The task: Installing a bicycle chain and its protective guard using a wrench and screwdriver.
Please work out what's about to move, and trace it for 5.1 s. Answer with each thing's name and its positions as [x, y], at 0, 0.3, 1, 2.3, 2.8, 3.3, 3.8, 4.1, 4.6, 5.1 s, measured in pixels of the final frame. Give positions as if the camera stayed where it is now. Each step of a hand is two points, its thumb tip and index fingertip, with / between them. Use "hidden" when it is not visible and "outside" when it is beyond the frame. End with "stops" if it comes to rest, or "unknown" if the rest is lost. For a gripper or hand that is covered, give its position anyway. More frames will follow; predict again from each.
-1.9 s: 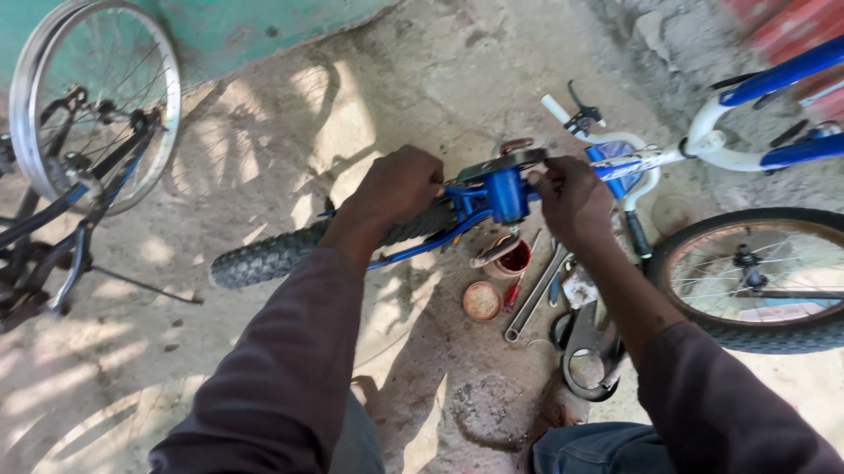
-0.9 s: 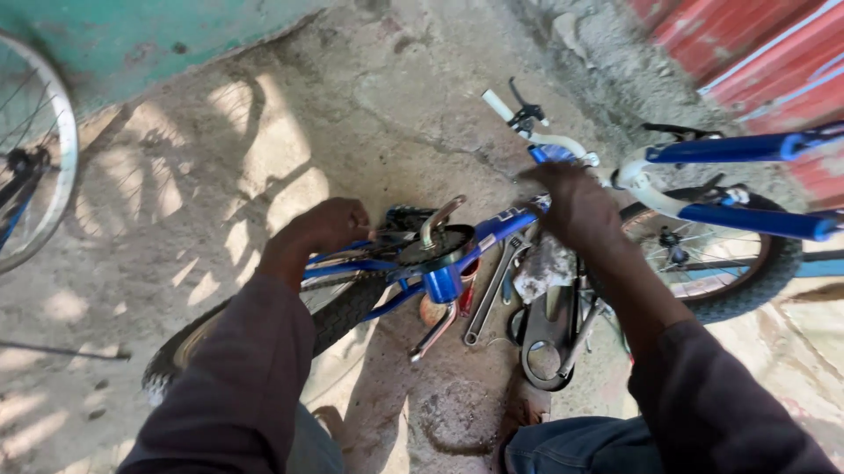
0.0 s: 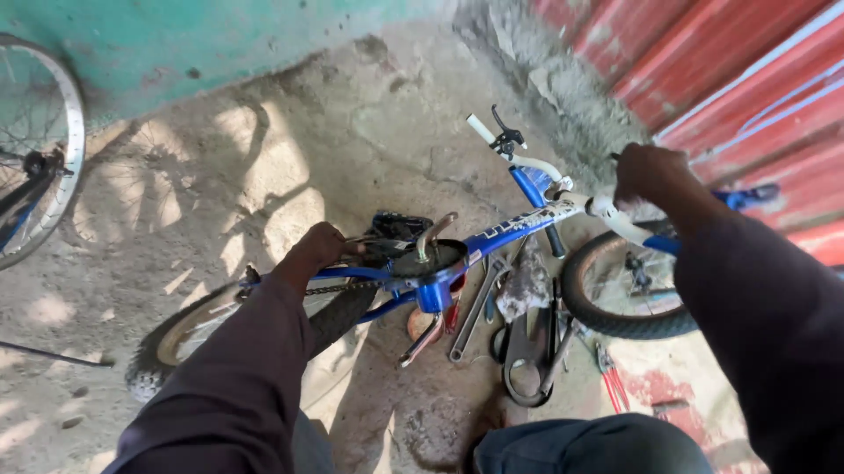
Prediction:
blue and white Trek child's bicycle: [425, 263] [425, 226] [435, 233] [430, 233] [430, 233] [434, 234] stops
left hand: [360, 251]/[330, 258] [340, 223]/[325, 209] [358, 241]/[348, 225] [300, 272]/[287, 290] [311, 277]/[291, 283] [374, 258]/[370, 252] [410, 255]/[410, 247] [419, 251]/[413, 247] [417, 257]/[412, 251] [420, 261]/[416, 253]
right hand: [636, 204]/[640, 196] [601, 169]/[658, 127] [556, 197]/[590, 187] [446, 262]/[450, 238] [445, 264]/[450, 241] [447, 265]/[452, 237] [451, 264]/[454, 232] [451, 264]/[455, 234] stops

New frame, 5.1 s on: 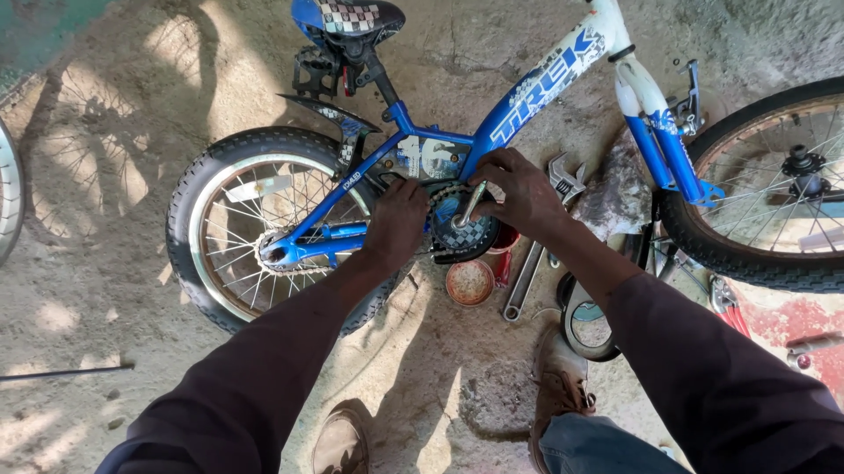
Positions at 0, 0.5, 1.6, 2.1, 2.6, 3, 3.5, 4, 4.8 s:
left hand: [433, 206]/[427, 195] [413, 244]/[429, 199] [408, 225]/[418, 206] [407, 224]/[416, 205] [402, 249]/[402, 196] [396, 242]/[397, 203] [392, 236]/[396, 203] [405, 233]/[384, 214] [399, 236]/[390, 223]
right hand: [469, 219]/[471, 181] [467, 222]/[474, 187] [467, 236]/[486, 196] [469, 237]/[500, 221] [475, 237]/[503, 224] [472, 238]/[499, 249] [456, 240]/[470, 279] [465, 232]/[473, 268] [439, 222]/[405, 237]

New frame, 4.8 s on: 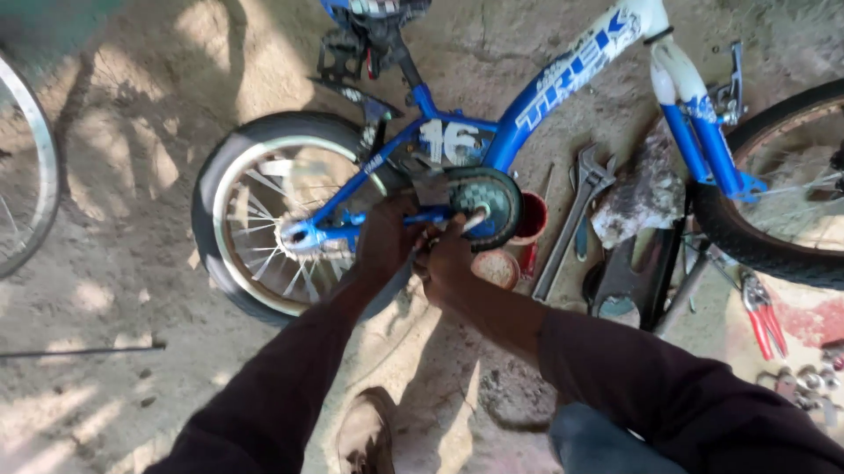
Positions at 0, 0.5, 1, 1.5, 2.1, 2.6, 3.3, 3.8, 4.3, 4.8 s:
blue and white Trek child's bicycle: [472, 158] [487, 160] [479, 169] [479, 166] [470, 169] [469, 164] [472, 162] [478, 161] [479, 152] [494, 97]
jar of red grease: [529, 217] [529, 217] [529, 217] [529, 217] [529, 217] [529, 217] [580, 189] [672, 230] [655, 234] [655, 234]
left hand: [424, 228]/[415, 215] [424, 264]/[420, 206] [428, 254]/[414, 215] [411, 230]/[402, 213] [377, 208]/[353, 185] [378, 177]/[356, 195] [373, 175]/[354, 194] [380, 174]/[362, 188] [380, 163]/[360, 173] [396, 124]/[377, 156]
right hand: [466, 216]/[431, 230] [450, 238]/[438, 255] [491, 242]/[481, 245] [545, 214]/[536, 210] [592, 184]/[595, 179] [672, 167]/[685, 192] [548, 209]/[608, 170] [650, 236]/[733, 224] [695, 148]/[719, 151] [737, 35]/[752, 24]

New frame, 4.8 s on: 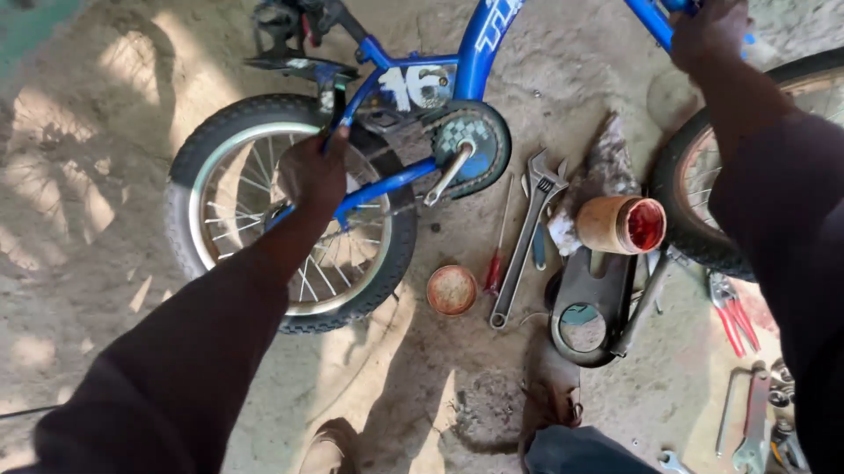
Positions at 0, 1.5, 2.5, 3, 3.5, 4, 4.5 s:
jar of red grease: [621, 225] [670, 186] [645, 159] stops
long black chain guard: [592, 305] [596, 300] [539, 345] [505, 299] [482, 282] [461, 287] [432, 276]
dirty white rag: [593, 184] [593, 184] [562, 221] [633, 259] stops
left hand: [344, 130]/[330, 164] [564, 296]/[560, 280] [482, 323]/[483, 324] [429, 275]/[428, 280] [421, 267]/[422, 276] [396, 284]/[404, 297] [386, 289]/[397, 284]
right hand: [685, 14]/[698, 3] [667, 199]/[759, 188] [567, 266]/[571, 225] [678, 242]/[688, 240] [561, 295]/[565, 289] [531, 270]/[496, 256] [476, 264]/[440, 261]

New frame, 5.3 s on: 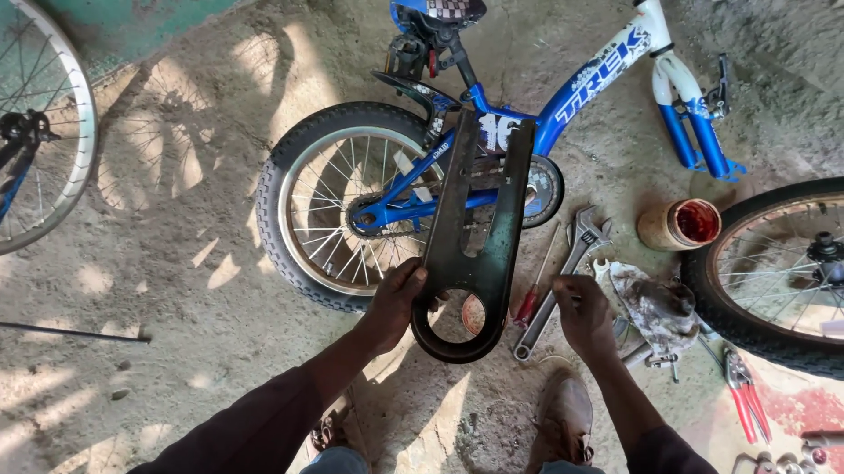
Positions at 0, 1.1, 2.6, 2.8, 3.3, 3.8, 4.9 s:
long black chain guard: [475, 244] [471, 293] [477, 332] [478, 339] [464, 335] [468, 336] [570, 248]
left hand: [425, 270]/[439, 266] [464, 280]/[458, 278] [457, 260]/[468, 264] [449, 241]/[464, 254] [418, 237]/[442, 252] [410, 234]/[445, 261] [442, 269]/[447, 279]
right hand: [554, 282]/[557, 282] [491, 276]/[487, 277] [508, 256]/[493, 266] [500, 262]/[489, 281] [486, 289]/[466, 303] [488, 297]/[470, 313] [609, 319]/[610, 299]

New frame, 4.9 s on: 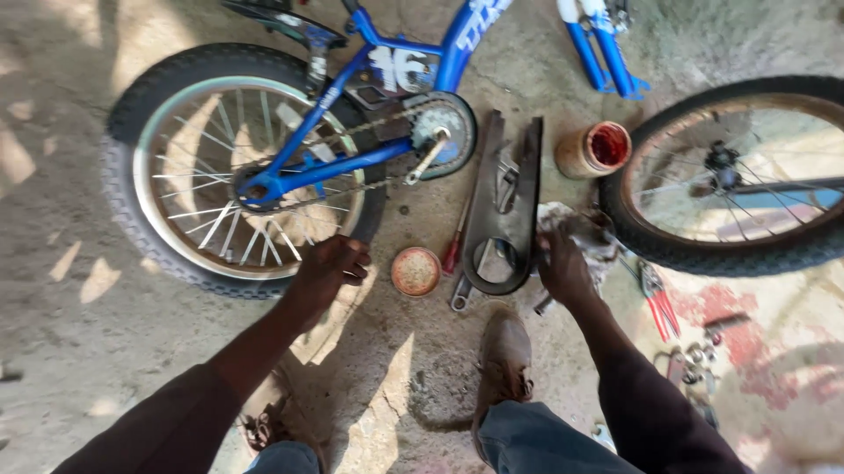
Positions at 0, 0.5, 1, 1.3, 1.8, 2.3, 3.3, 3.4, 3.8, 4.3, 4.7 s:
long black chain guard: [502, 208] [502, 208] [502, 208] [502, 208] [502, 208] [502, 208] [506, 207] [505, 209] [528, 124] [358, 174] [351, 183]
small curved black guard piece: hidden [590, 235] [281, 217] [244, 225] [212, 224] [210, 242] [284, 249] [285, 250] [269, 254] [252, 325] [268, 315]
left hand: [355, 241]/[366, 250] [371, 267]/[373, 270] [267, 209]/[275, 192] [256, 221]/[261, 203] [221, 224]/[233, 206] [214, 232]/[229, 205] [281, 248]/[279, 245] [282, 249]/[281, 245] [254, 232]/[276, 222] [257, 232]/[291, 212] [284, 243]/[301, 236]
right hand: [541, 260]/[541, 240] [578, 269]/[602, 256] [301, 237]/[322, 233] [271, 246]/[278, 233] [316, 253]/[311, 238] [291, 280]/[280, 247] [531, 194]/[542, 199] [538, 188]/[543, 194] [546, 122]/[582, 96] [377, 200]/[371, 208] [388, 220]/[411, 141]

